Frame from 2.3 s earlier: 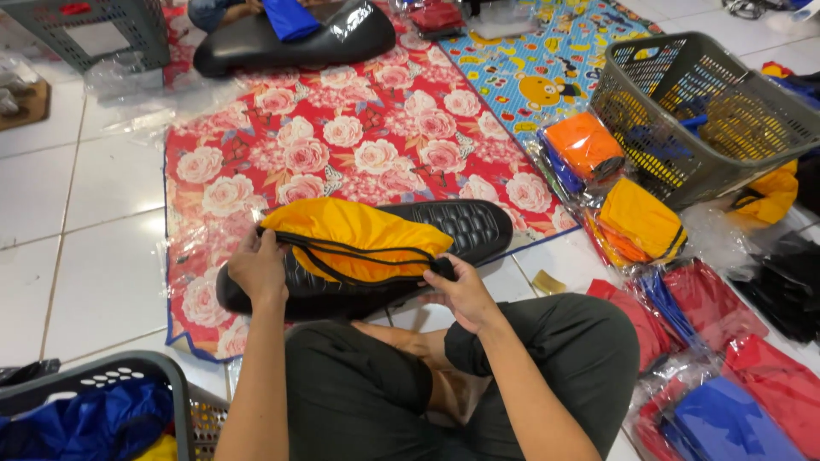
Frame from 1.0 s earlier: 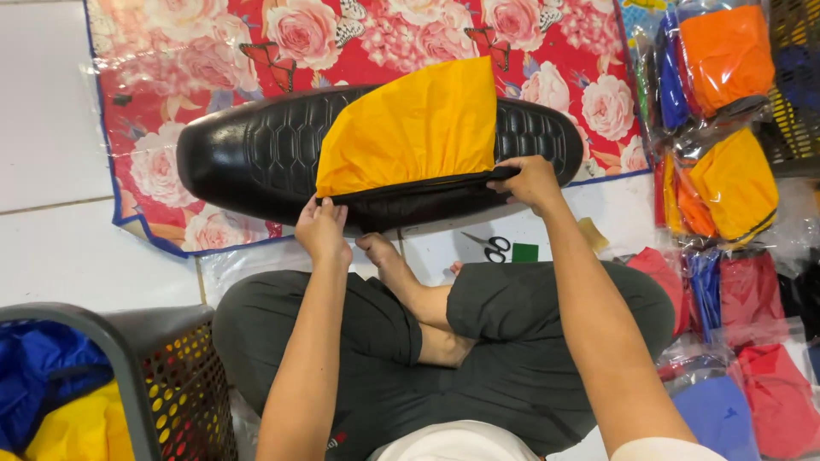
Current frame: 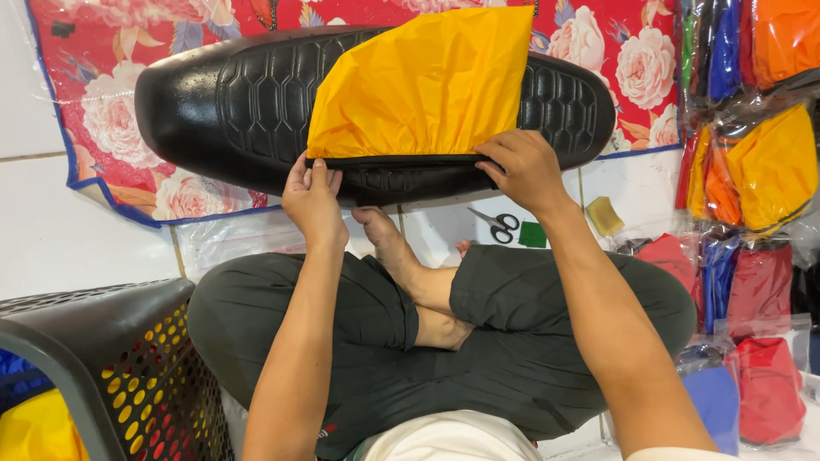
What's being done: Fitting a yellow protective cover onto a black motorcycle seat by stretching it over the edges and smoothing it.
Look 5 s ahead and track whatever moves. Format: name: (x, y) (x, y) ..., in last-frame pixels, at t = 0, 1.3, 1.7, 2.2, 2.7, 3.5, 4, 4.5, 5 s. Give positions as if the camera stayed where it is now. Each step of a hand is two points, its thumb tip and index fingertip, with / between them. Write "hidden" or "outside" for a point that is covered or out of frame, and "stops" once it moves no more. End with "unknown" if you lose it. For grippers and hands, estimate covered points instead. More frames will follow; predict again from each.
yellow fabric cover with black trim: (423, 92) (423, 94) (428, 98) (413, 90) (451, 95) (459, 91) (461, 89) (434, 85) (405, 86)
left hand: (318, 163)/(304, 154) (320, 165)/(310, 152) (346, 165)/(333, 147) (362, 159)/(351, 137) (420, 164)/(435, 144) (428, 170)/(438, 143) (427, 172)/(441, 144) (424, 175)/(436, 151) (419, 181)/(416, 155)
right hand: (478, 163)/(479, 150) (392, 83)/(372, 53) (401, 84)/(366, 54) (511, 120)/(486, 63) (584, 166)/(578, 137) (499, 147)/(525, 145) (477, 134)/(521, 149) (435, 159)/(454, 147) (414, 177)/(423, 149)

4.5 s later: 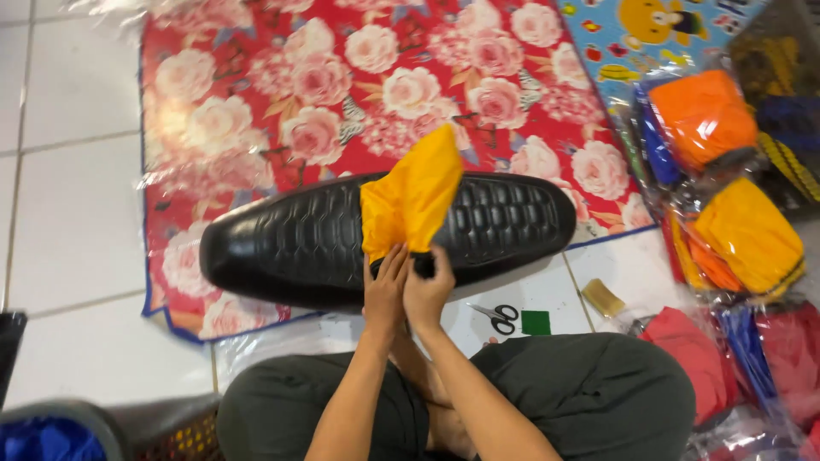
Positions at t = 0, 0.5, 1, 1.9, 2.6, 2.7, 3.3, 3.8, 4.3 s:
yellow fabric cover with black trim: (410, 202) (388, 205) (384, 200) (386, 209) (378, 200) stops
left hand: (413, 272)/(420, 251) (412, 278)/(406, 256) (407, 269)/(396, 249) (409, 263)/(386, 251) (410, 262)/(377, 249) (407, 261)/(364, 250) (390, 271)/(376, 260) (383, 269)/(372, 265) (384, 272)/(363, 267)
right hand: (415, 256)/(429, 245) (397, 270)/(398, 247) (380, 269)/(385, 254) (430, 286)/(423, 262) (413, 272)/(402, 250) (412, 274)/(399, 250) (399, 277)/(395, 256) (412, 266)/(392, 257) (406, 276)/(386, 259)

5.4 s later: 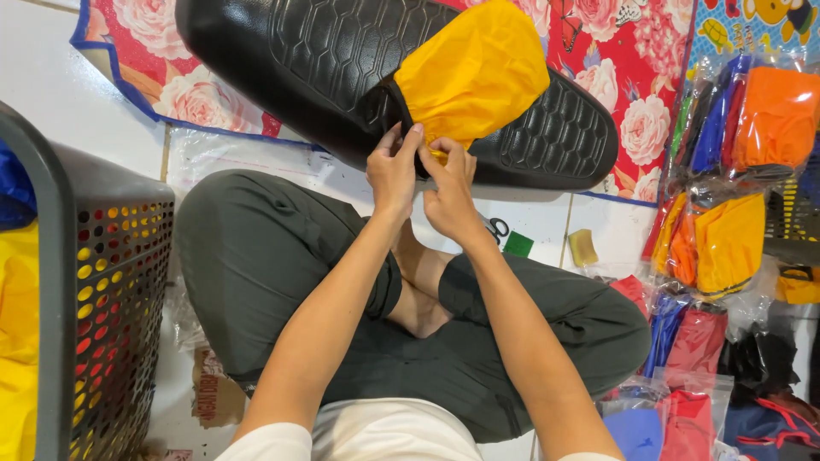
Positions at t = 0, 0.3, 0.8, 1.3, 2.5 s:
yellow fabric cover with black trim: (469, 77) (469, 98) (463, 102) (487, 155) (535, 226)
left hand: (423, 123)/(406, 120) (414, 119)/(398, 113) (408, 116)/(398, 112) (447, 152)/(445, 111) (464, 251)/(474, 158)
right hand: (436, 194)/(412, 143) (479, 146)/(479, 116) (525, 140)/(566, 110) (484, 174)/(538, 54) (576, 193)/(598, 165)

